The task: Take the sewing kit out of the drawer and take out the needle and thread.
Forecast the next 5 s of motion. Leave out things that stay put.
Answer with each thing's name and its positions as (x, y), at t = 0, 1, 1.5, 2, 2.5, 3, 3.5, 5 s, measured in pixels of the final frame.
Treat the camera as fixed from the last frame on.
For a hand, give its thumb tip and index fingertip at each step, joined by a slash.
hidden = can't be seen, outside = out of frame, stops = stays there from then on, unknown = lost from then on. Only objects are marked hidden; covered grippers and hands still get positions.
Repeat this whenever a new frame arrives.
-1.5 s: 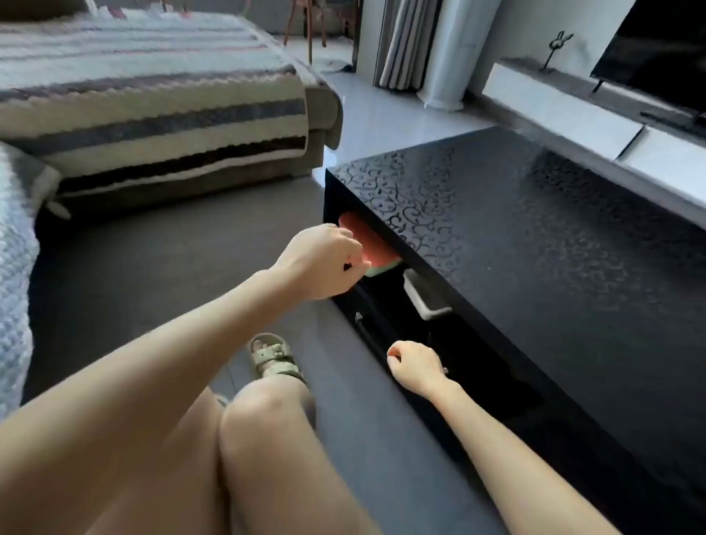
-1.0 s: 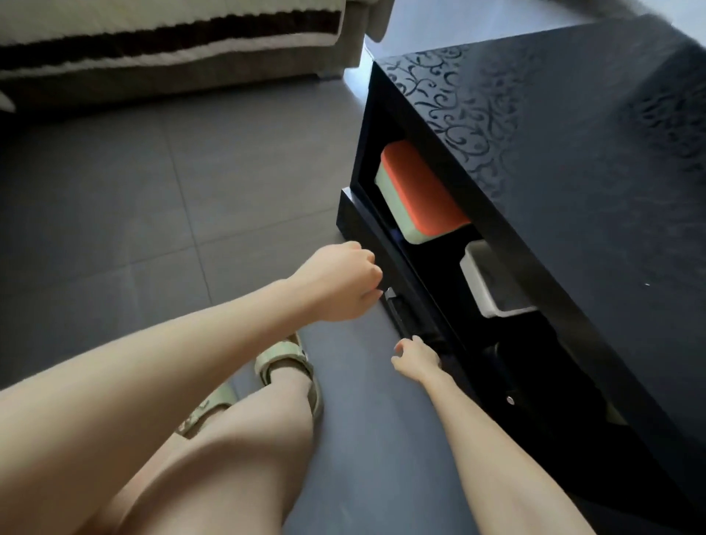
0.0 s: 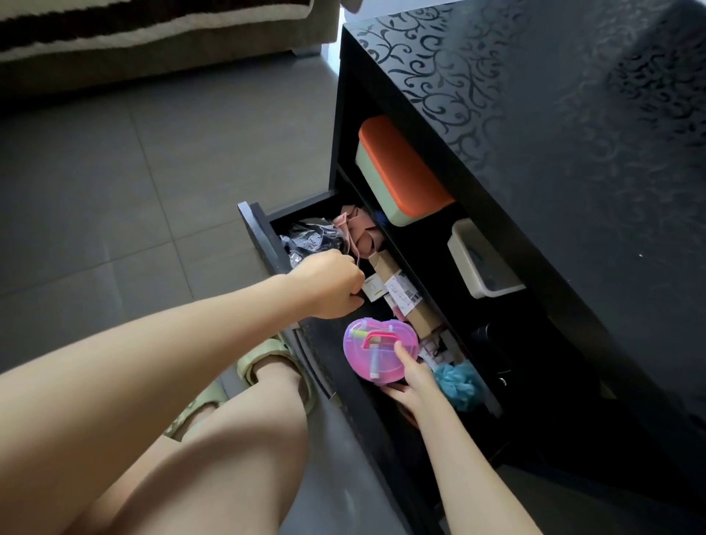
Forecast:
pink sewing kit box with clear lid: (381, 350) (374, 274) (528, 262) outside (703, 255) outside outside (673, 265)
orange thread snips: (433, 400) (402, 412) (581, 411) outside outside outside outside outside
left hand: (362, 295)/(348, 288) (374, 266)/(358, 247) (560, 258)/(528, 196) outside/(647, 206) outside/(655, 229) (684, 327)/outside outside outside/(698, 76)
right hand: (390, 342)/(400, 355) (399, 415)/(409, 412) (604, 424)/(625, 464) outside outside outside outside outside

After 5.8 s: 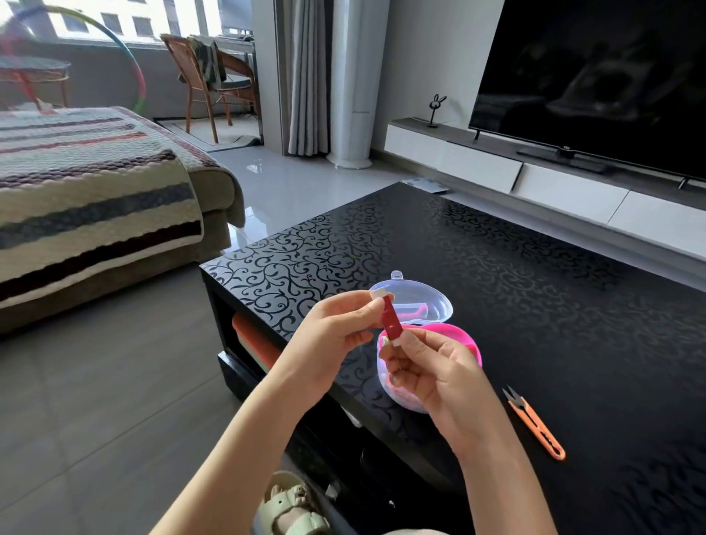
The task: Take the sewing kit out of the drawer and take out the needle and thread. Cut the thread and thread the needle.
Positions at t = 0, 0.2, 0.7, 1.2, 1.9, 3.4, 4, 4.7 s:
red thread spool: (390, 320) (384, 319) (397, 328) (454, 357) (449, 374) (449, 341) (438, 335) (464, 337)
sewing needle: hidden hidden hidden hidden (494, 374) (467, 444) stops
length of red thread: hidden hidden hidden hidden hidden hidden (473, 328) (551, 331)
left hand: (385, 302)/(403, 309) (362, 283)/(388, 301) (399, 323)/(418, 323) (457, 349)/(479, 362) (447, 363)/(462, 376) (452, 338)/(459, 341) (476, 339)/(461, 332) (489, 333)/(491, 330)
right hand: (402, 334)/(381, 340) (396, 337)/(376, 344) (428, 333)/(406, 341) (456, 386)/(444, 415) (481, 381)/(470, 386) (475, 328)/(465, 311) (481, 322)/(484, 339) (608, 328)/(619, 344)

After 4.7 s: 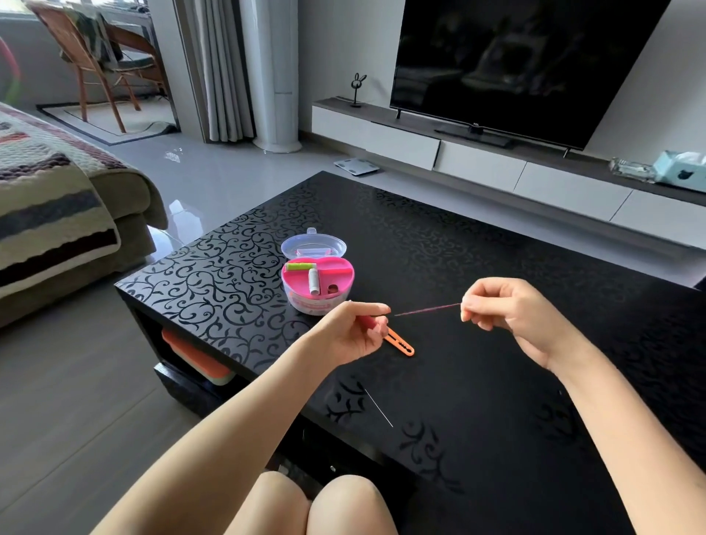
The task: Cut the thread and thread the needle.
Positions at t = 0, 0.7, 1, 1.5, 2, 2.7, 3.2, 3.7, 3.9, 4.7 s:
red thread spool: (367, 322) (315, 316) (317, 309) (353, 307) (308, 314) (293, 290) (314, 287) (324, 322) (342, 332) (297, 328)
length of red thread: (427, 310) (457, 331) (460, 351) (490, 352) (393, 312) (414, 247) (421, 231) (454, 324) (458, 322) (442, 349)
left hand: (387, 316)/(387, 313) (345, 301)/(341, 303) (344, 305)/(342, 308) (382, 305)/(381, 312) (333, 296)/(327, 294) (314, 267)/(312, 267) (336, 267)/(331, 264) (354, 301)/(334, 299) (374, 311)/(368, 309) (326, 316)/(313, 318)
right hand: (462, 303)/(466, 316) (582, 337)/(572, 341) (565, 341)/(581, 340) (387, 345)/(376, 313) (432, 306)/(428, 324) (488, 212)/(495, 225) (471, 172)/(476, 181) (477, 313)/(479, 329) (478, 305)/(470, 302) (450, 350)/(448, 362)

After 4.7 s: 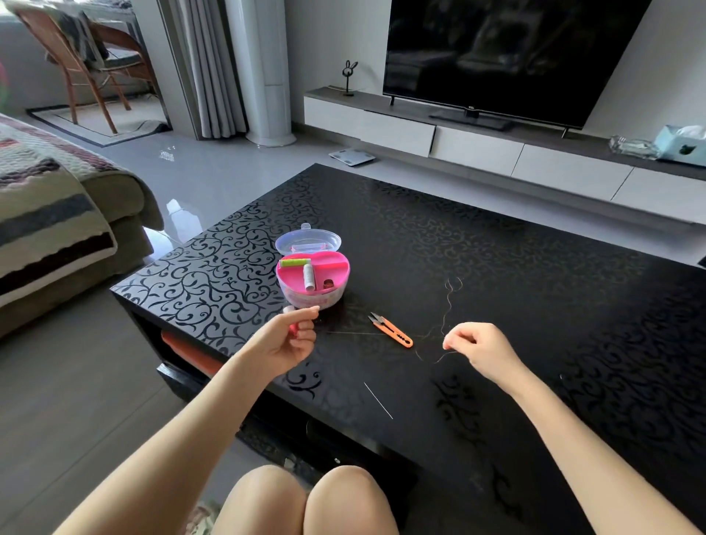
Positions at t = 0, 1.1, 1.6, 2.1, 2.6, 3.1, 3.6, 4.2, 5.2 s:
orange thread snips: (392, 331) (392, 331) (392, 331) (392, 331) (392, 331) (392, 331) (392, 331) (391, 331) (362, 351)
red thread spool: (292, 325) (352, 328) (304, 331) (222, 329) (261, 325) (341, 337) (304, 330) (310, 311) (313, 300)
length of red thread: (439, 340) (451, 320) (434, 365) (460, 371) (452, 390) (451, 342) (438, 391) (431, 396) (458, 363)
left hand: (321, 312)/(307, 314) (384, 306)/(377, 313) (330, 310)/(319, 314) (250, 311)/(237, 317) (292, 306)/(280, 309) (377, 312)/(358, 324) (330, 309)/(321, 313) (332, 299)/(332, 314) (317, 274)/(364, 295)
right hand: (448, 341)/(445, 353) (386, 349)/(368, 318) (415, 312)/(412, 335) (475, 328)/(475, 349) (484, 429)/(474, 414) (367, 331)/(344, 343) (420, 310)/(422, 349) (401, 318)/(418, 324) (353, 323)/(335, 354)

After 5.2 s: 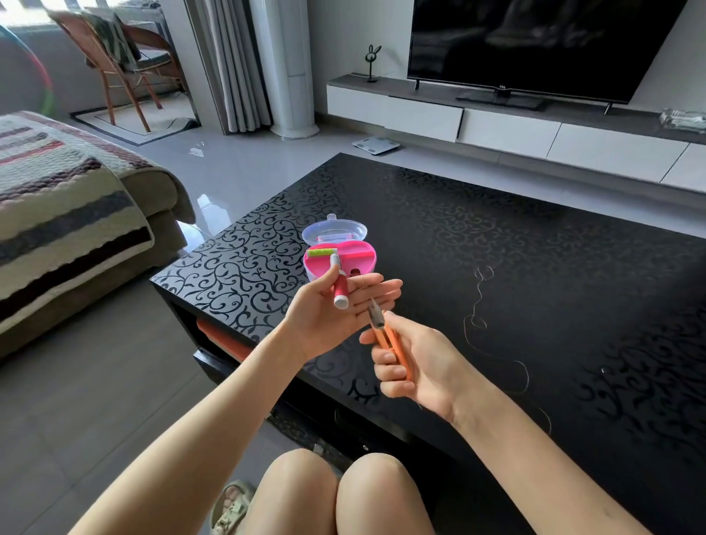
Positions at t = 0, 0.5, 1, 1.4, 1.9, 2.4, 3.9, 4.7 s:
orange thread snips: (390, 340) (378, 308) (403, 287) (419, 281) (464, 273) (457, 294) (386, 309) (393, 297)
red thread spool: (341, 289) (344, 287) (342, 298) (341, 288) (302, 292) (301, 280) (349, 290) (355, 271)
length of red thread: (491, 353) (495, 361) (503, 369) (444, 375) (452, 375) (452, 373) (488, 337) (445, 397)
left hand: (344, 263)/(392, 284) (348, 259)/(395, 279) (347, 269)/(360, 290) (366, 286)/(356, 287) (332, 274)/(311, 280) (320, 254)/(328, 266) (357, 255)/(399, 283) (370, 265)/(390, 278)
right hand: (381, 312)/(364, 342) (354, 303)/(348, 311) (384, 293)/(389, 310) (401, 288)/(403, 301) (445, 286)/(443, 292) (442, 312)/(443, 313) (382, 278)/(367, 311) (388, 266)/(381, 300)

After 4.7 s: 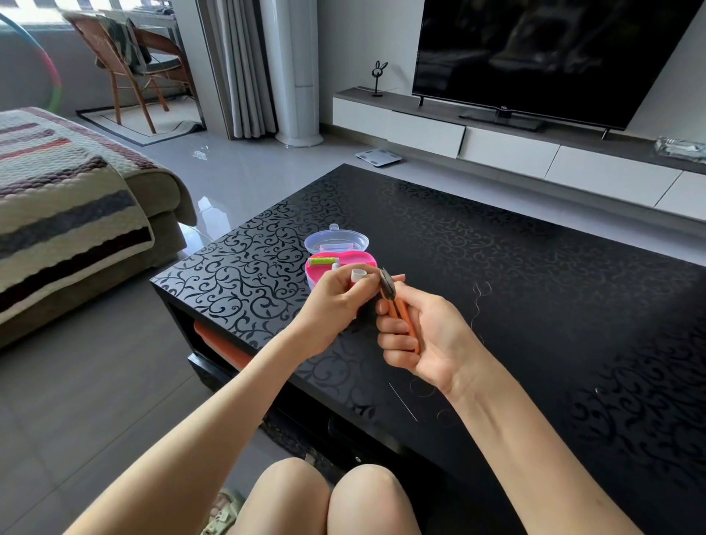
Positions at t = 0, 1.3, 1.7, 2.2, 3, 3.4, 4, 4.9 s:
orange thread snips: (399, 309) (414, 304) (454, 300) (406, 299) (418, 254) (428, 246) (475, 284) (588, 383)
red thread spool: (359, 281) (375, 286) (349, 284) (353, 281) hidden hidden (351, 257) (351, 257)
length of red thread: (443, 410) (433, 391) (446, 396) (441, 393) (439, 383) (441, 379) (476, 393) (516, 403)
left hand: (373, 276)/(393, 290) (391, 277)/(391, 293) (360, 284)/(363, 302) (362, 284)/(370, 296) (348, 253)/(344, 250) (377, 251)/(393, 253) (404, 275)/(399, 295) (416, 328)/(405, 345)
right hand: (391, 278)/(384, 311) (405, 282)/(408, 308) (437, 267)/(422, 296) (377, 306)/(379, 313) (397, 280)/(398, 285) (399, 274)/(401, 281) (442, 300)/(440, 307) (414, 335)/(407, 336)

